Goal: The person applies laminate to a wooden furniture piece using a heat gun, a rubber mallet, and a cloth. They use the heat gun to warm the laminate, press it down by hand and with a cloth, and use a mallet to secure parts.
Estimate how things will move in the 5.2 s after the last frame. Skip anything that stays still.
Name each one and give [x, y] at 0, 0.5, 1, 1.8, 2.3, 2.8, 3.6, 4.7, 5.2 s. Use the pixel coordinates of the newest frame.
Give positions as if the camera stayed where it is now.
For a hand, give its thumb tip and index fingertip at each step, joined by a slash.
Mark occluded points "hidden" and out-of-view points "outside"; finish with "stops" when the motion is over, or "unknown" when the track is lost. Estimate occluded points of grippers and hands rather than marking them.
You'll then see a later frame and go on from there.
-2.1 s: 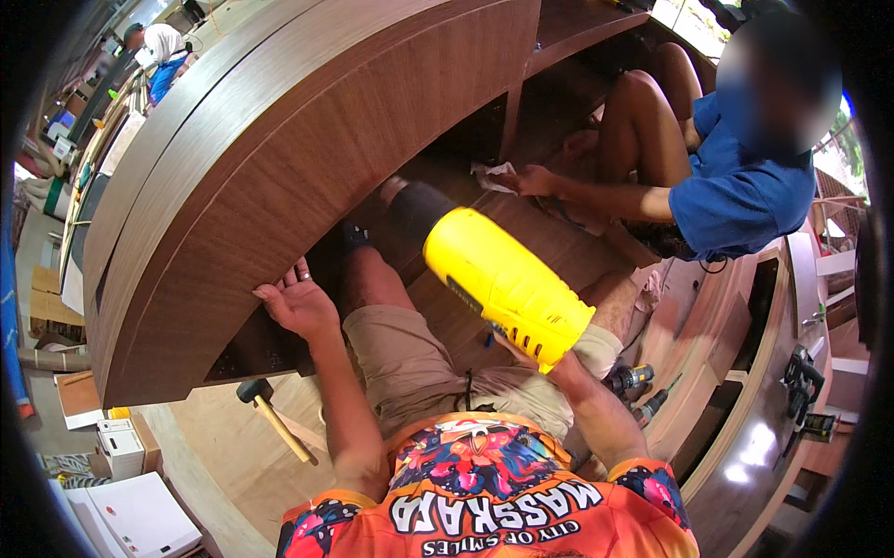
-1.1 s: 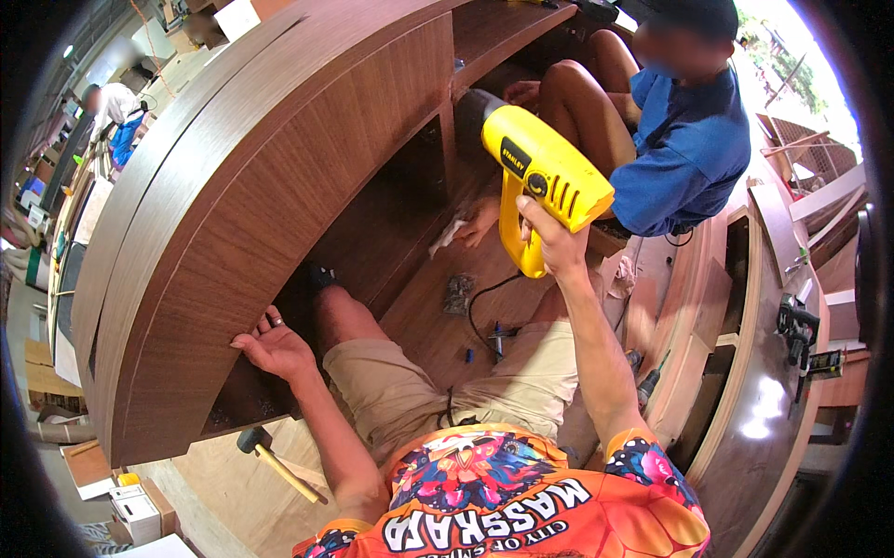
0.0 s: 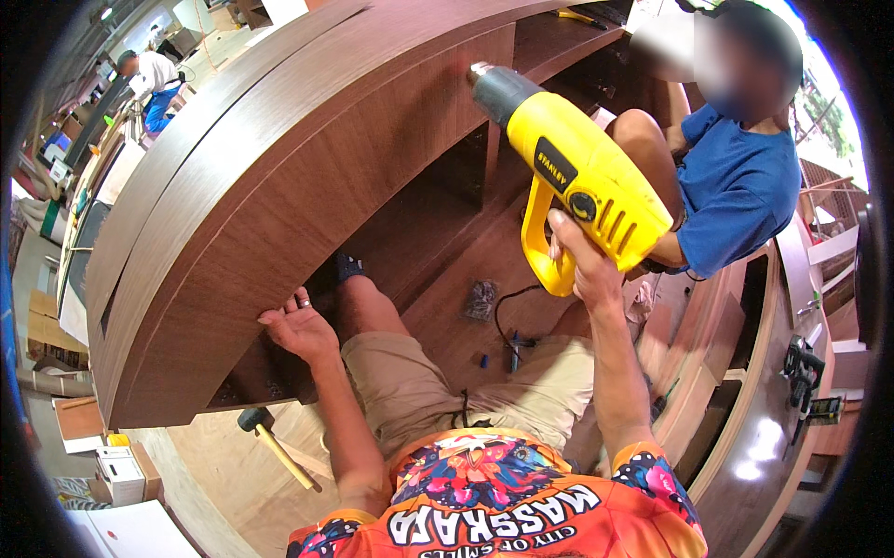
yellow heat gun: [576, 181] [549, 194] [559, 217] [578, 205] [511, 285] [515, 267] [594, 194] [572, 186] [530, 254]
right hand: [551, 225]/[558, 218] [533, 254]/[543, 228] [545, 262]/[557, 237] [558, 246]/[564, 238] [510, 343]/[516, 304] [529, 281]/[534, 257] [575, 221]/[581, 212] [543, 256]/[554, 225] [524, 303]/[539, 256]

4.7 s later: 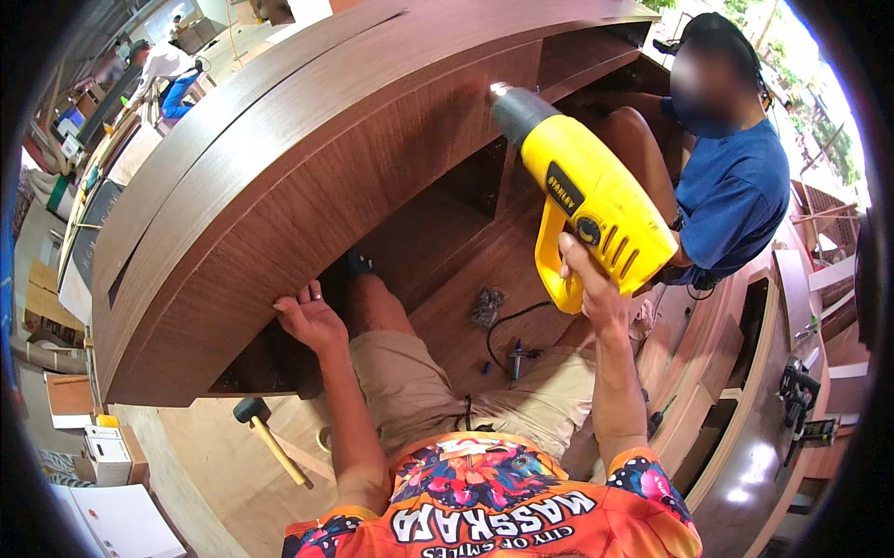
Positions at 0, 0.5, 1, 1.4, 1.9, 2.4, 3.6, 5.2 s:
yellow heat gun: [587, 198] [542, 260] [543, 266] [582, 215] [544, 259] [524, 305] [564, 309] [564, 309]
white cloth: hidden [603, 170] [603, 170] hidden hidden hidden hidden [385, 175]
left hand: [274, 307]/[277, 277] [275, 305]/[277, 272] [269, 301]/[271, 269] [270, 302]/[276, 270] [267, 308]/[276, 276] [329, 285]/[340, 276] [237, 202]/[238, 127] [279, 27]/[265, 20]
right hand: [555, 264]/[567, 235] [536, 308]/[553, 263] [537, 304]/[554, 272] [564, 242]/[580, 224] [555, 296]/[562, 274] [515, 355]/[517, 326] [557, 207]/[571, 186] [394, 167]/[412, 149]

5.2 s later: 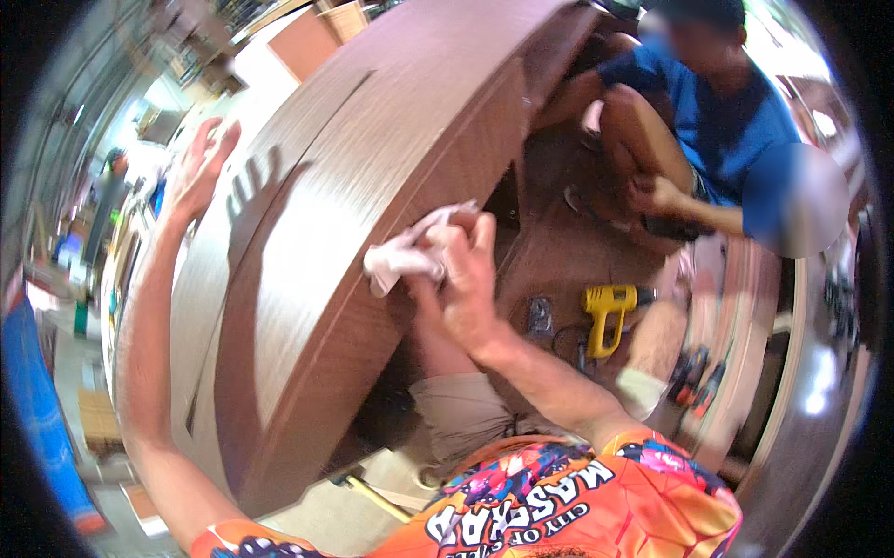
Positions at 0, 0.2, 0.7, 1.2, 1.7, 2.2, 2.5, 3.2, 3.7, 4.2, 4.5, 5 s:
white cloth: [408, 251] [377, 298] [485, 114] [398, 198] [393, 212] [485, 115] [473, 136] [405, 297] [416, 335] [416, 329] [441, 278] [426, 303]
left hand: [238, 137]/[221, 128] [248, 131]/[243, 140] [262, 122]/[289, 134] [254, 126]/[280, 135] [248, 129]/[273, 131] [246, 130]/[272, 137] [249, 126]/[274, 134] [247, 123]/[267, 118] stops
right hand: [420, 257]/[433, 238] [382, 296]/[400, 281] [473, 122]/[480, 130] [408, 170]/[426, 163] [437, 137]/[443, 136] [498, 113]/[504, 109] [512, 105]/[512, 105] [427, 259]/[430, 259] [418, 325]/[409, 327] [419, 309]/[419, 311] [438, 274]/[425, 271] [445, 264]/[441, 253]

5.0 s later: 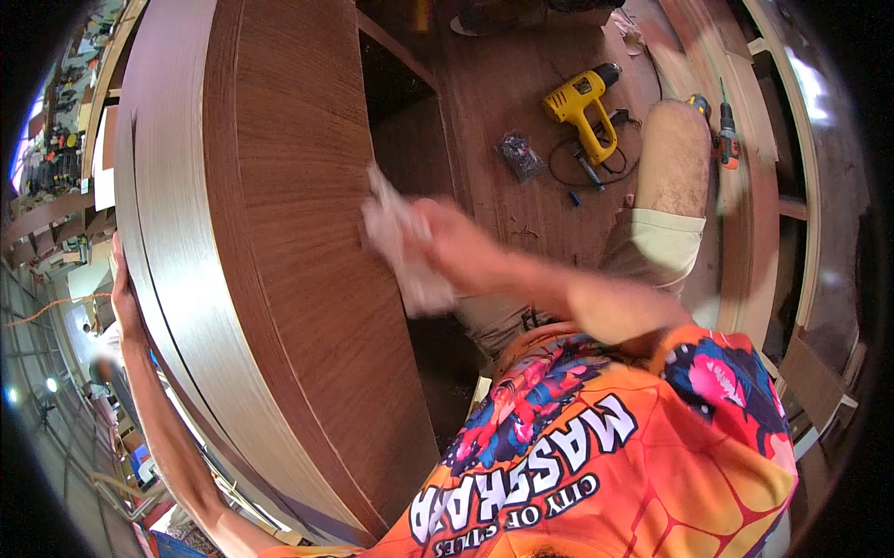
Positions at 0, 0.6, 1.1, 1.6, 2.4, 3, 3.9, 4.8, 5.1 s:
white cloth: [400, 244] [402, 264] [365, 3] outside [338, 10] outside outside outside outside
left hand: [119, 250]/[130, 226] [120, 257]/[138, 230] [118, 251]/[146, 232] [125, 256]/[145, 235] [125, 252]/[148, 230] [123, 245]/[145, 221] [98, 158]/[69, 145] outside outside
right hand: [383, 191]/[372, 181] [397, 243]/[383, 233] [364, 18]/[361, 40] [361, 3]/[363, 23] [338, 20]/[365, 40] [333, 4]/[357, 22] outside outside outside

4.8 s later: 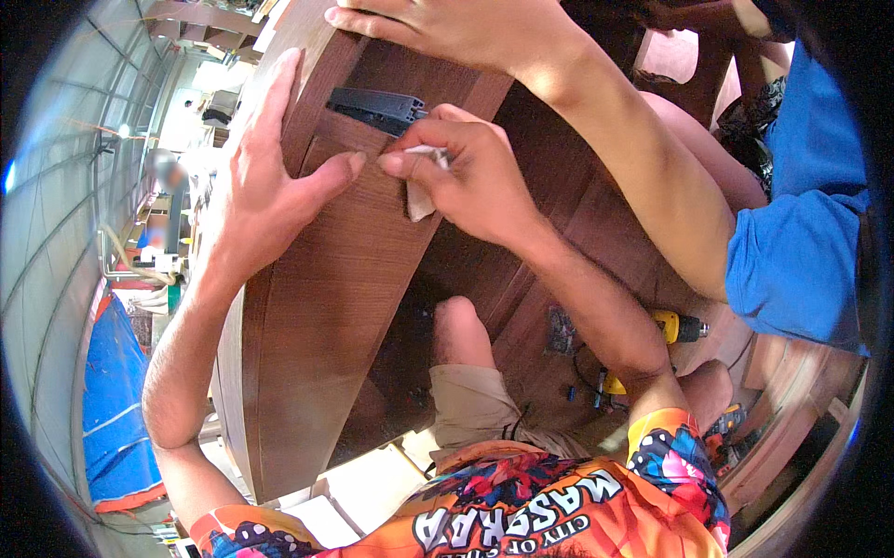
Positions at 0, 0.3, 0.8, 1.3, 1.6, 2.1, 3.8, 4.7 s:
white cloth: [422, 181] [426, 178] [456, 189] [579, 349] [584, 302] hidden hidden hidden
black rubber mallet with wooden handle: hidden hidden hidden [386, 450] [386, 450] hidden [518, 199] [487, 294]
left hand: [346, 155]/[296, 60] [342, 147]/[301, 48] [409, 145]/[385, 33] [396, 345]/[404, 297] [424, 474]/[427, 467] [431, 442]/[423, 439] [352, 162]/[310, 48] [336, 135]/[322, 44]
right hand: [394, 168]/[403, 158] [403, 155]/[401, 150] [465, 153]/[473, 143] [553, 328]/[559, 316] [561, 289]/[565, 275] [543, 285]/[547, 270] [479, 254]/[487, 233] [465, 298]/[451, 271]

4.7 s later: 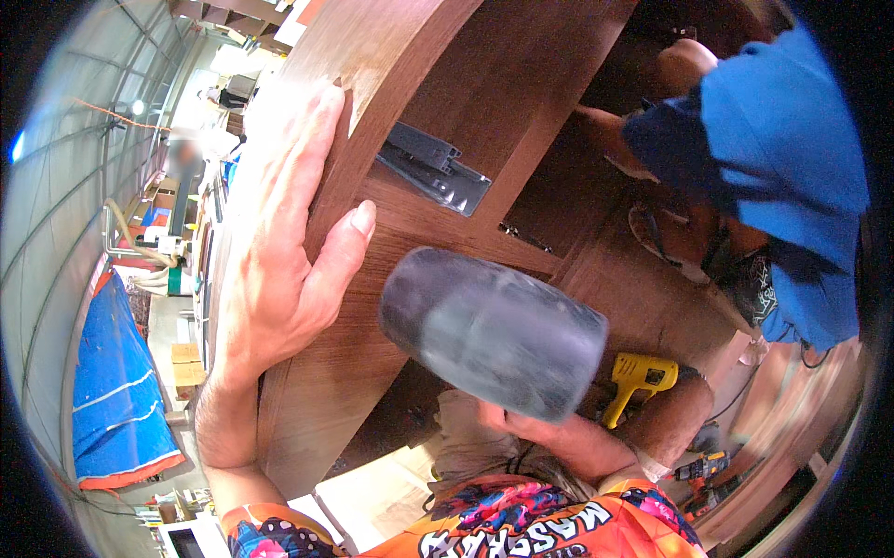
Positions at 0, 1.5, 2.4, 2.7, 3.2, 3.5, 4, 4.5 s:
black rubber mallet with wooden handle: [492, 335] [522, 300] [552, 282] [574, 273] [548, 261] [531, 331] [467, 321] [494, 342]
left hand: [352, 211]/[338, 99] [343, 176]/[335, 99] [356, 234]/[342, 81] [366, 228]/[347, 81] [363, 226]/[347, 72] [358, 212]/[349, 75] [352, 212]/[348, 78] [360, 215]/[343, 80]
right hand: [472, 362]/[461, 341] [483, 353]/[490, 328] [505, 313]/[491, 290] [477, 303]/[478, 265] [504, 317]/[503, 293] [494, 364]/[482, 338] [450, 386]/[447, 341] [457, 372]/[444, 339]

